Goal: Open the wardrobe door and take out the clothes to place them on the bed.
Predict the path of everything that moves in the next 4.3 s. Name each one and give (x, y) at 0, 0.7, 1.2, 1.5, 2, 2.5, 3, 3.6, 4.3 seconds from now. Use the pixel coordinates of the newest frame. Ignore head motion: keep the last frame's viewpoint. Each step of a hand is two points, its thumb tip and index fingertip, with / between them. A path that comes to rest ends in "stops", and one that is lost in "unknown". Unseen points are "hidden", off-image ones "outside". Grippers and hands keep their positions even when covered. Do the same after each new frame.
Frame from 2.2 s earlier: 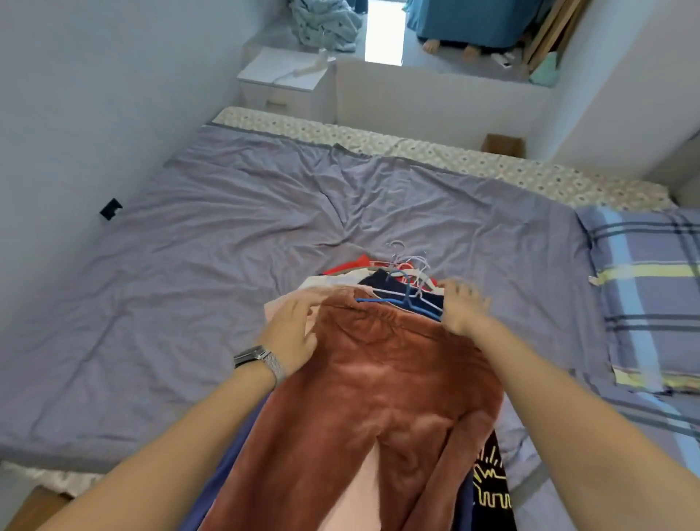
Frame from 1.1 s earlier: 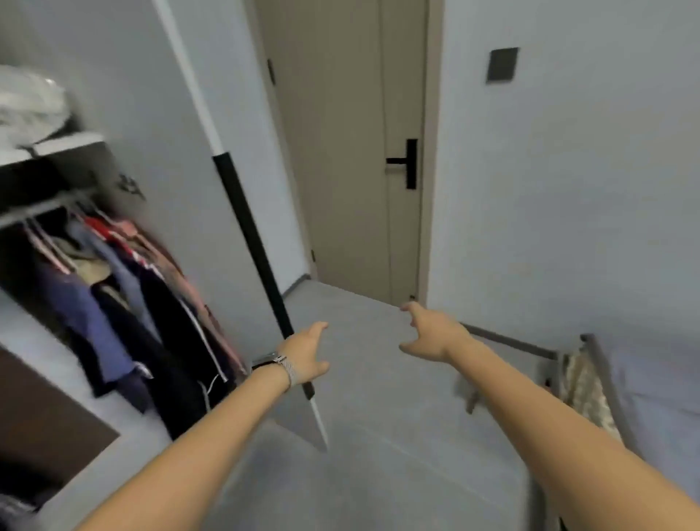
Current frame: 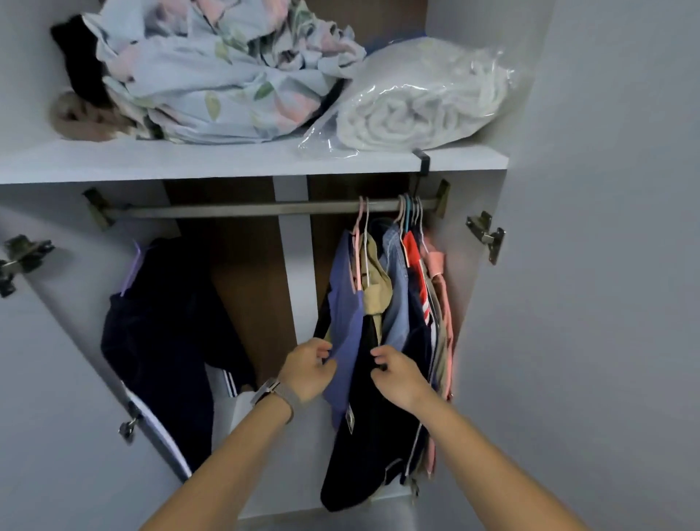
purple sweatshirt on pink hanger: (343, 323) (335, 351) (279, 360) (267, 367) (262, 340) (311, 361) outside hidden hidden
khaki and black jacket on white hanger: (372, 350) (376, 334) (337, 326) (328, 341) (327, 360) (357, 428) outside hidden hidden
left hand: (332, 359)/(330, 347) (334, 261)/(342, 266) (283, 269)/(290, 274) (274, 264)/(277, 274) (270, 262)/(273, 270) (324, 357)/(333, 361) outside unknown
right hand: (377, 369)/(374, 350) (357, 296)/(371, 279) (322, 263)/(312, 274) (313, 270)/(300, 279) (309, 293)/(296, 302) (334, 340)/(317, 343) outside unknown

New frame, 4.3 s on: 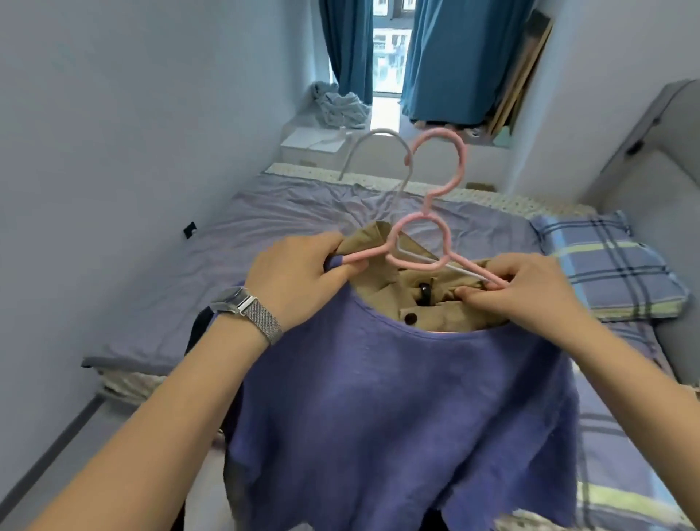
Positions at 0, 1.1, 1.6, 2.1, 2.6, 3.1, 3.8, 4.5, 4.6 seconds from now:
purple sweatshirt on pink hanger: (399, 427) (418, 331) (414, 336) stops
khaki and black jacket on white hanger: (410, 301) (444, 273) (322, 366) stops
left hand: (359, 258)/(321, 269) (389, 258)/(383, 246) (314, 277)/(300, 260) unknown
right hand: (460, 296)/(474, 297) (444, 259)/(443, 247) (354, 254)/(342, 245) outside unknown

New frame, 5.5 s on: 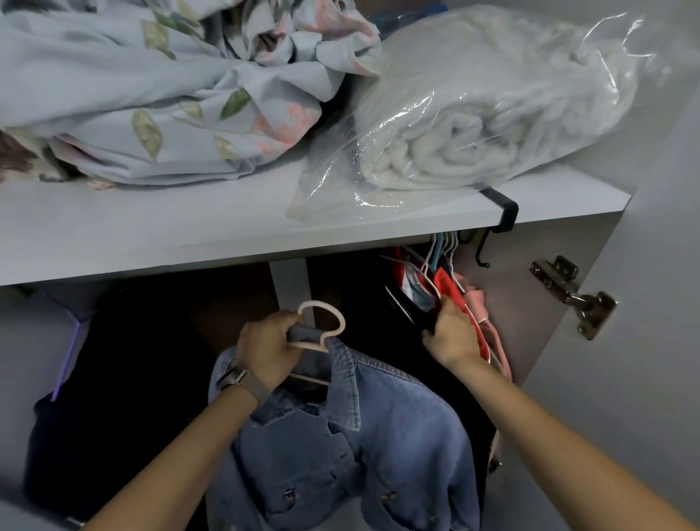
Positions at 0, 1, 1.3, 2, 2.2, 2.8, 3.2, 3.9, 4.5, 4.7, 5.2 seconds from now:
denim jacket on hanger: (350, 449) (382, 455) (410, 504) hidden hidden hidden hidden hidden hidden hidden hidden
dark garment with white piping on beige hanger: (410, 345) (505, 492) (323, 330) outside outside hidden hidden hidden hidden hidden hidden
left hand: (295, 341)/(303, 340) (347, 347)/(352, 344) (415, 383)/(413, 392) unknown
right hand: (427, 333)/(441, 309) (405, 411)/(427, 408) (468, 466)/(498, 486) unknown

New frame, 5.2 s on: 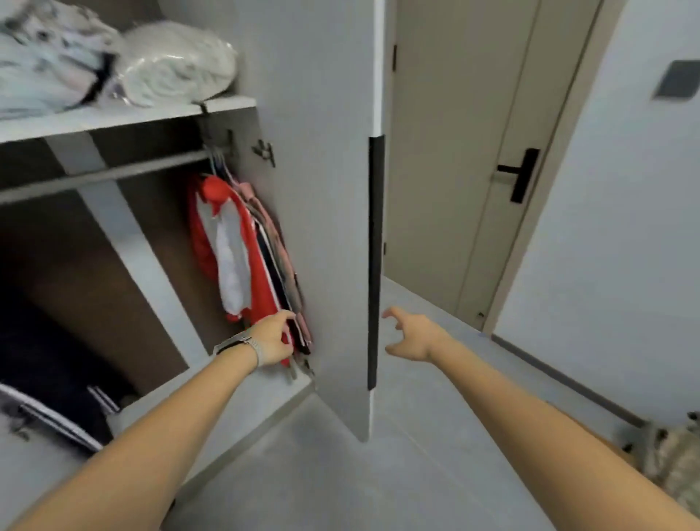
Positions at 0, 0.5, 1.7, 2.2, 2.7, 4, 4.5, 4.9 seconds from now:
red and white jacket on blue hanger: (232, 257) (232, 257) (151, 199) (145, 215) (127, 205) (215, 233) (353, 285) (578, 412)
navy and grey jacket on peach hanger: (273, 279) (273, 279) (273, 279) (244, 278) (198, 296) (265, 232) (405, 279) (676, 383)
left hand: (290, 348)/(294, 317) (235, 286)/(233, 273) (170, 205)/(170, 210) (154, 213)/(156, 220) (145, 215)/(151, 225) (220, 210)/(214, 213) (363, 253)/(362, 247) (620, 354)/(583, 338)
right hand: (386, 349)/(383, 316) (297, 273)/(292, 266) (189, 200)/(193, 194) (215, 200)/(218, 196) (131, 193)/(141, 197) (246, 213)/(239, 200) (393, 272)/(386, 262) (691, 399)/(694, 380)

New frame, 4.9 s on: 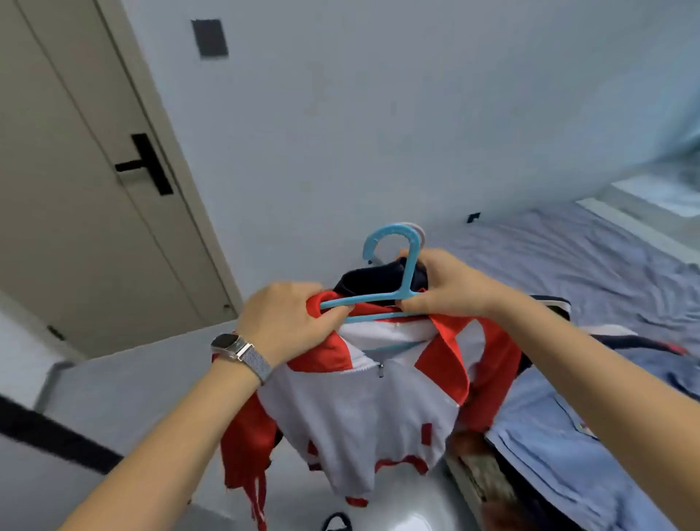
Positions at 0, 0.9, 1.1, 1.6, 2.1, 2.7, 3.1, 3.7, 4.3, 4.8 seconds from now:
red and white jacket on blue hanger: (372, 400) outside outside outside outside stops
navy and grey jacket on peach hanger: (377, 281) outside outside outside (505, 353) stops
left hand: (350, 308)/(321, 309) outside outside outside (652, 330)/(647, 306) (303, 416)/(276, 367) outside outside unknown
right hand: (401, 304)/(392, 289) outside outside outside outside (345, 383)/(326, 341) outside outside unknown

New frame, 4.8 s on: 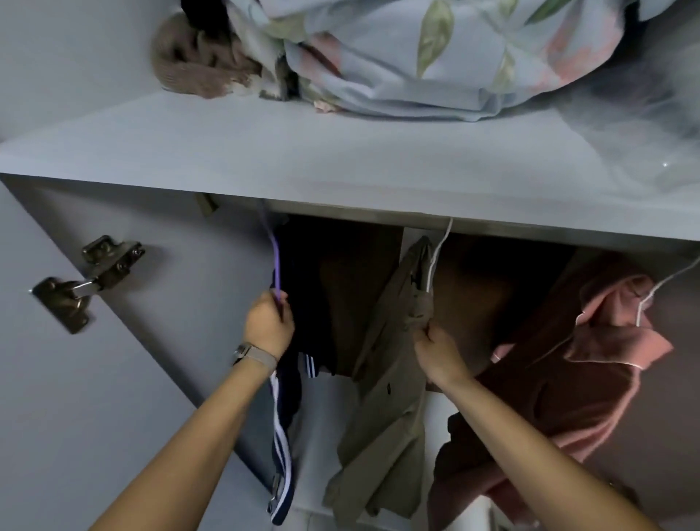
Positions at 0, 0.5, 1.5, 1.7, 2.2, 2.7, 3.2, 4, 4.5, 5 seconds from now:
navy track pants on purple hanger: (290, 378) (369, 399) outside outside hidden hidden hidden hidden hidden hidden
khaki trousers on white hanger: (392, 400) (404, 428) (396, 373) (503, 493) hidden hidden hidden hidden hidden hidden
left hand: (280, 310)/(280, 304) (391, 327)/(392, 309) (425, 441)/(440, 417) (517, 519)/(497, 514) unknown
right hand: (414, 322)/(408, 333) (398, 283)/(422, 276) (435, 465)/(450, 467) outside unknown

